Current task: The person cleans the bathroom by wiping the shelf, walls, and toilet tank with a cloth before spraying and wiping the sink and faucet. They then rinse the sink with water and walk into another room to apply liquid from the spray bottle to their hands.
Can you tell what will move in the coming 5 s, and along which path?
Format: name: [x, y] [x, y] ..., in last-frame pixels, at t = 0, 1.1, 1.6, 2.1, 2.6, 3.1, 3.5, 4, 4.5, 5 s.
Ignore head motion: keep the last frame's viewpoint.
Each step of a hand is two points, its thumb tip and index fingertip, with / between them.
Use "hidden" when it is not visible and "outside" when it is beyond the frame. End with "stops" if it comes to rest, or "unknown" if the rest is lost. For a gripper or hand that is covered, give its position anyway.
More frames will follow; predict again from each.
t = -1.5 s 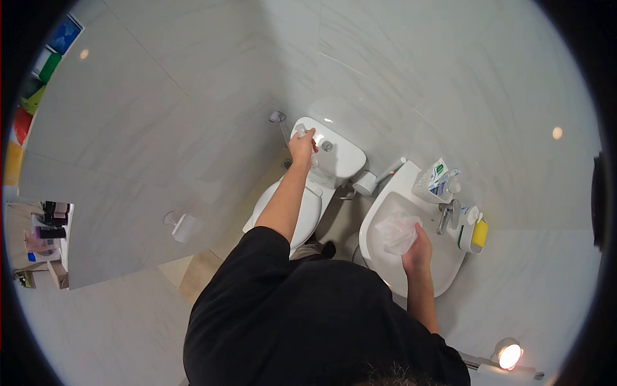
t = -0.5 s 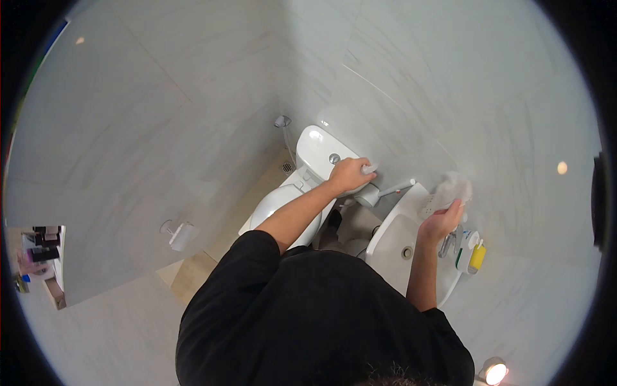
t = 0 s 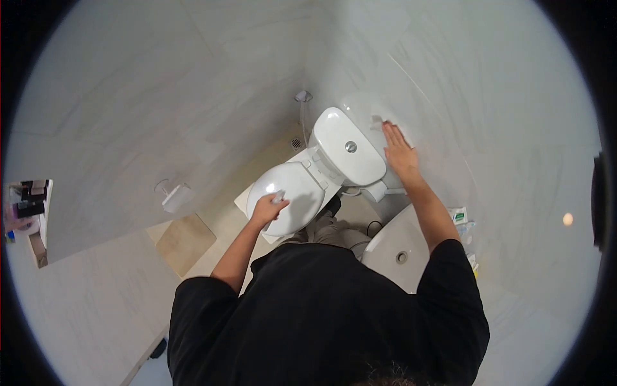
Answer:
small clear spray bottle: [278, 199] [283, 211] [350, 155] [361, 134] [337, 125] [258, 117] [113, 153] [110, 150] stops
white wiping cloth: [384, 125] [389, 137] [522, 145] [523, 150] [515, 146] [412, 130] [444, 71] [411, 52] [381, 66] [352, 107]
left hand: [288, 202]/[282, 205] [295, 213]/[291, 215] [362, 158]/[356, 159] [374, 136]/[364, 137] [350, 126]/[344, 132] [274, 117]/[270, 107] [124, 137]/[121, 131] [115, 127]/[113, 118] stops
right hand: [388, 147]/[388, 124] [394, 154]/[388, 137] [511, 160]/[525, 143] [507, 159]/[524, 146] [497, 153]/[515, 140] [412, 156]/[415, 131] [431, 104]/[433, 77] [406, 81]/[412, 56] [377, 91]/[379, 68] [361, 126]/[353, 106]

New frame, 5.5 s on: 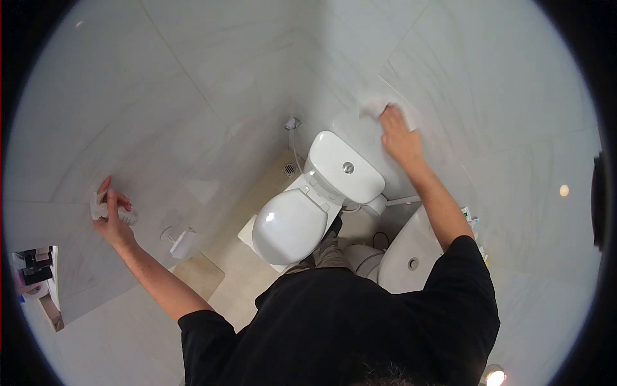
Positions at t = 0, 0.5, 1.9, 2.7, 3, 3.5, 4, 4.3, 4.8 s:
small clear spray bottle: [113, 211] [114, 211] [115, 211] [114, 211] [139, 210] [379, 290] [397, 287] [430, 241] [446, 217]
white wiping cloth: [383, 106] [352, 130] [401, 173] [451, 172] [406, 260] [414, 352] [417, 341] [443, 276] [442, 255]
white toothbrush basket: [469, 220] [469, 220] [469, 220] [469, 220] [469, 220] [469, 220] [469, 220] [469, 220] [458, 229]
left hand: [112, 189]/[109, 177] [111, 188]/[110, 177] [109, 189]/[107, 176] [109, 189]/[108, 175] [137, 191]/[137, 181] [392, 295]/[393, 280] [410, 286]/[404, 285] [439, 246]/[437, 239] [449, 228]/[441, 225]
right hand: [389, 135]/[383, 113] [363, 153]/[356, 131] [403, 165]/[403, 163] [447, 175]/[450, 170] [411, 266]/[412, 262] [428, 351]/[427, 345] [433, 337]/[434, 329] [457, 272]/[460, 264] [458, 247]/[452, 243]

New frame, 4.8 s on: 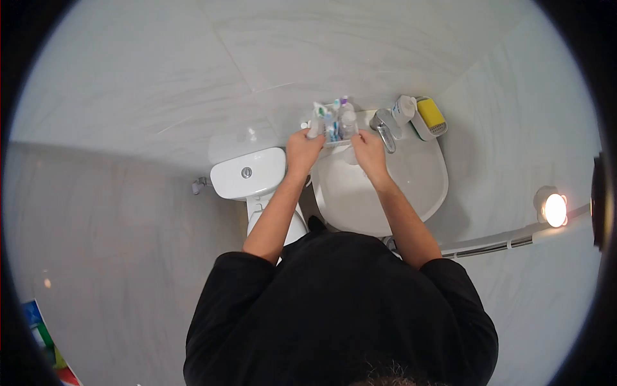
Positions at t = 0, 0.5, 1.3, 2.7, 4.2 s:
small clear spray bottle: [311, 131] [236, 184] [238, 175] [294, 182] [290, 191]
white wiping cloth: [352, 157] [349, 186] [369, 172] [328, 160] [356, 132]
white toothbrush basket: [336, 124] [254, 167] [251, 160] stops
left hand: [324, 136]/[319, 140] [244, 182]/[245, 182] [243, 171]/[243, 173] [309, 181]/[301, 187] [305, 189]/[301, 193]
right hand: [356, 135]/[353, 136] [353, 165]/[353, 162] [378, 163]/[377, 160] [331, 171]/[331, 161] [344, 148]/[360, 131]

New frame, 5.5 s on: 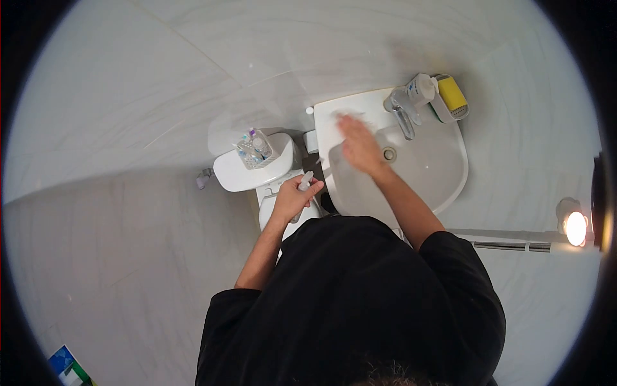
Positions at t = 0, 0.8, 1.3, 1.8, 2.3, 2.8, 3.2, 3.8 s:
small clear spray bottle: [304, 186] [296, 195] [309, 188] [310, 197] [313, 194] [319, 192] [315, 193] [317, 187]
white wiping cloth: [347, 121] [354, 108] [326, 134] [373, 110] [417, 129] hidden hidden hidden
white soap pump bottle: [419, 91] [419, 91] [419, 91] [419, 91] [419, 91] [423, 89] [429, 97] [378, 125]
left hand: [321, 184]/[315, 186] [313, 192]/[308, 194] [328, 186]/[322, 187] [328, 194]/[323, 196] [330, 194]/[325, 194] [337, 192]/[333, 192] [332, 193]/[327, 194] [335, 189]/[330, 190]
right hand: [348, 143]/[342, 122] [355, 130]/[352, 108] [335, 155]/[317, 140] [368, 129]/[370, 111] [420, 131]/[422, 122] [422, 91]/[439, 92] [427, 103]/[441, 103] [379, 135]/[394, 118]

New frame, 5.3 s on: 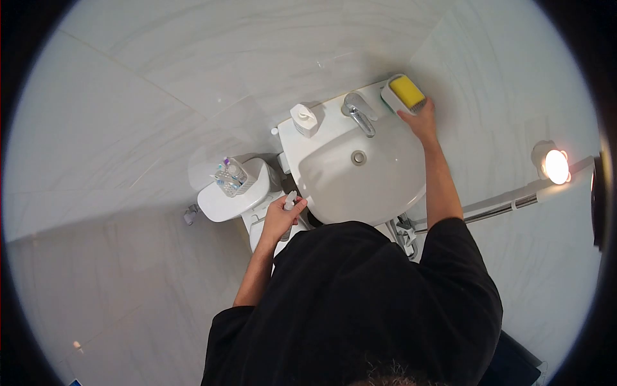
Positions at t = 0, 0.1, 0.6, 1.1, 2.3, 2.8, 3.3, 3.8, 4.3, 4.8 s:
small clear spray bottle: [289, 205] [290, 204] [310, 204] [363, 195] [396, 139] [378, 185] [343, 201] [355, 194] [355, 196] hidden
white wiping cloth: hidden hidden hidden hidden [437, 174] [409, 111] [372, 94] [374, 92] [386, 88] [393, 99]
soap dish with yellow sponge: [404, 96] [410, 108] [367, 169] [360, 165] stops
left hand: [305, 201]/[301, 203] [305, 200]/[301, 202] [327, 196]/[322, 198] [382, 192]/[370, 186] [406, 128]/[400, 134] [392, 177]/[386, 175] [352, 191]/[345, 189] [361, 188]/[352, 181] [360, 190]/[349, 183] unknown
right hand: [400, 112]/[427, 96] [405, 126]/[433, 111] [380, 186]/[383, 152] [372, 182]/[373, 147] [442, 161]/[440, 158] [412, 108]/[407, 107] [377, 119]/[366, 99] [368, 115]/[364, 92] [377, 113]/[380, 89] [391, 129]/[388, 103]

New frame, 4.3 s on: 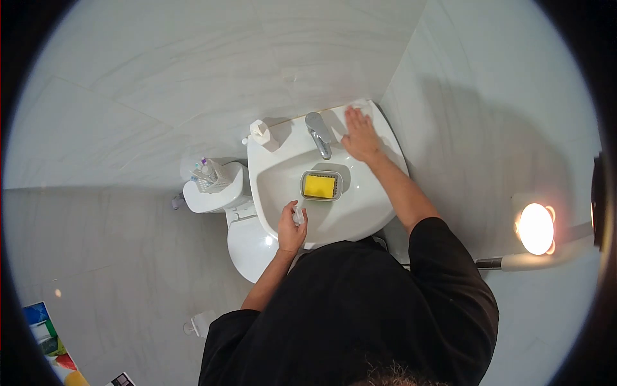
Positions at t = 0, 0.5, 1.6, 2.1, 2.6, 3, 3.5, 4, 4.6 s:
white wiping cloth: [359, 108] [363, 121] [386, 134] [336, 115] [338, 136] [301, 140] [336, 137] [324, 126] [310, 113]
right hand: [346, 134]/[352, 109] [357, 152]/[357, 125] [380, 156]/[389, 133] [334, 136]/[326, 116] [336, 153]/[327, 136] [313, 160]/[292, 149] [343, 154]/[327, 139] [322, 124]/[313, 113] [317, 118]/[312, 111]

